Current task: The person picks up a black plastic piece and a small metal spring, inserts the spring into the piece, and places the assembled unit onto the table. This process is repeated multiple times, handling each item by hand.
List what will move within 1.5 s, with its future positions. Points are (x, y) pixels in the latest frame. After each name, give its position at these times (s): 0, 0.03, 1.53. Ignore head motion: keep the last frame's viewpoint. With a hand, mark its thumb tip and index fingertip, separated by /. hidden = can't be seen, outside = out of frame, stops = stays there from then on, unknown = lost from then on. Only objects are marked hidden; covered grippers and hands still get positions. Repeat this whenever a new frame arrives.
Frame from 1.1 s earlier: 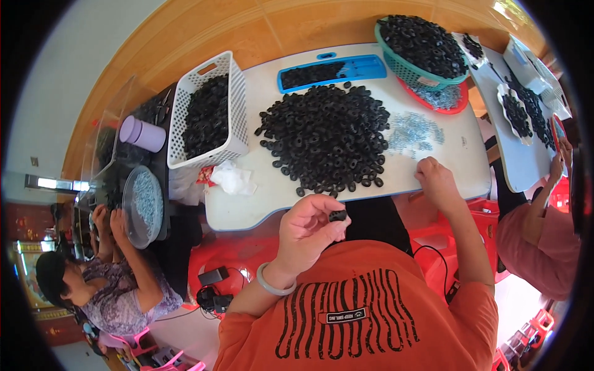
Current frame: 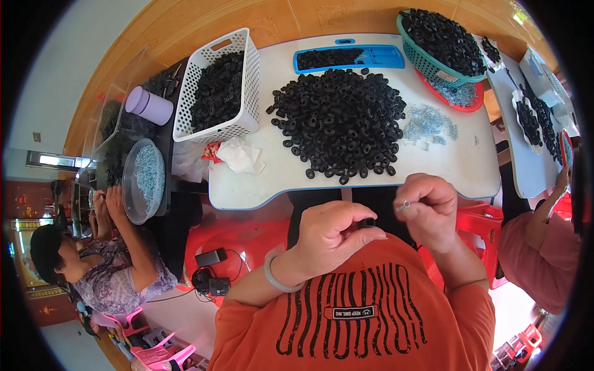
black plastic piece: (367, 224) (364, 224) (300, 233)
left hand: (376, 244)/(366, 226) (376, 246)/(366, 228) (319, 246)/(309, 234)
right hand: (401, 214)/(400, 208) (393, 224)/(392, 218) (312, 241)/(298, 234)

